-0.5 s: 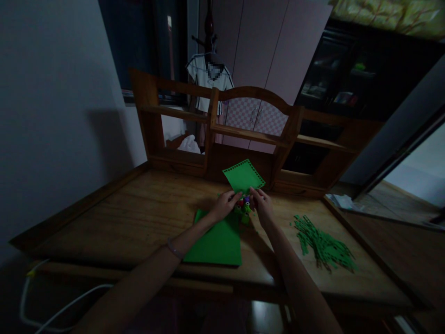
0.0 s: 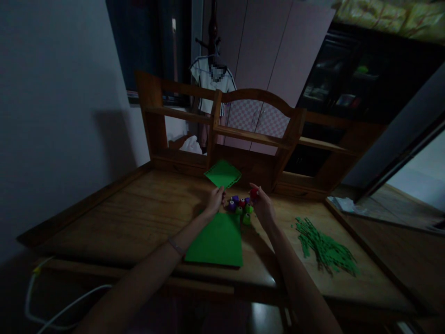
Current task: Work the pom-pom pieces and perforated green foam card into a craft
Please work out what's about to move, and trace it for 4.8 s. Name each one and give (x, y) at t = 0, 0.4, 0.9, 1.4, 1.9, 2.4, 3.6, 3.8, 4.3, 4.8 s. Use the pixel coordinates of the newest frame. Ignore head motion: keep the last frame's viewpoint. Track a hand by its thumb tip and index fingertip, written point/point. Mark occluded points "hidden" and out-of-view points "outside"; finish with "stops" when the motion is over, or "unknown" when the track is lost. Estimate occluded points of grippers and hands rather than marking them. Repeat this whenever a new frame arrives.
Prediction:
perforated green foam card: (223, 173) (235, 172) (248, 175) (240, 177) (238, 181) (233, 180) (222, 177) (215, 176) (217, 178) (220, 179)
red craft punch: hidden (253, 192) (257, 189) (256, 189) (259, 188) (264, 191) (245, 208) stops
left hand: (226, 185)/(226, 194) (230, 185)/(231, 195) (238, 192)/(239, 198) (240, 195)/(238, 201) (242, 196)/(242, 198) (237, 191)/(237, 192) (227, 185)/(227, 198) (222, 183)/(223, 196) (223, 184)/(223, 196) (227, 187)/(224, 201)

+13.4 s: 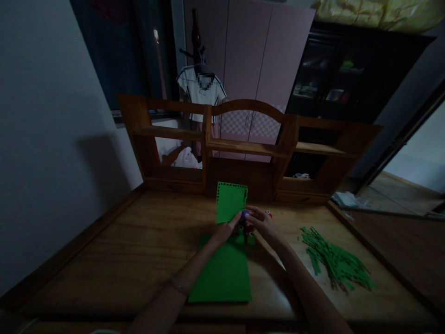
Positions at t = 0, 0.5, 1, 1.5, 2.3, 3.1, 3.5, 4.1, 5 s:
perforated green foam card: (231, 202) (228, 204) (227, 207) (228, 211) (228, 205) stops
left hand: (240, 216)/(241, 219) (240, 214)/(239, 227) (238, 214)/(238, 230) (240, 215)/(243, 214) (239, 215)/(239, 228) (239, 217)/(242, 218) (240, 218)/(241, 216) (238, 228)/(239, 217) (239, 227)/(240, 218)

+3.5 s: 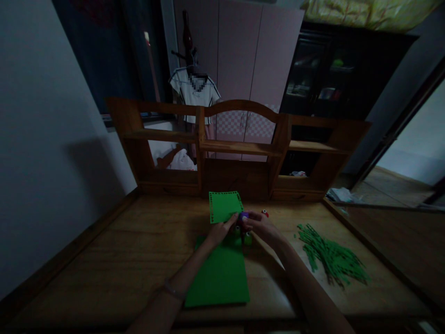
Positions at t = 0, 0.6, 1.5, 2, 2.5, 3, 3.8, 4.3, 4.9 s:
perforated green foam card: (225, 207) (225, 207) (226, 206) (228, 210) (224, 211) (221, 208) (221, 210) (247, 225) (224, 202)
purple craft punch: (243, 218) (244, 218) (244, 217) (246, 216) (244, 216) (249, 214) (260, 207) (258, 208) (256, 210)
left hand: (236, 219)/(238, 217) (235, 229)/(236, 218) (235, 228)/(236, 218) (234, 231)/(238, 219) (236, 214)/(240, 216) (236, 213)/(238, 214) (239, 218)/(238, 214) (241, 228)/(242, 222) (235, 211)/(236, 227)
right hand: (245, 221)/(242, 216) (245, 221)/(242, 216) (244, 220)/(241, 218) (244, 220)/(243, 219) (242, 221)/(242, 218) (251, 213)/(248, 210) (264, 202)/(258, 204) (262, 203)/(256, 207) (259, 205)/(255, 209)

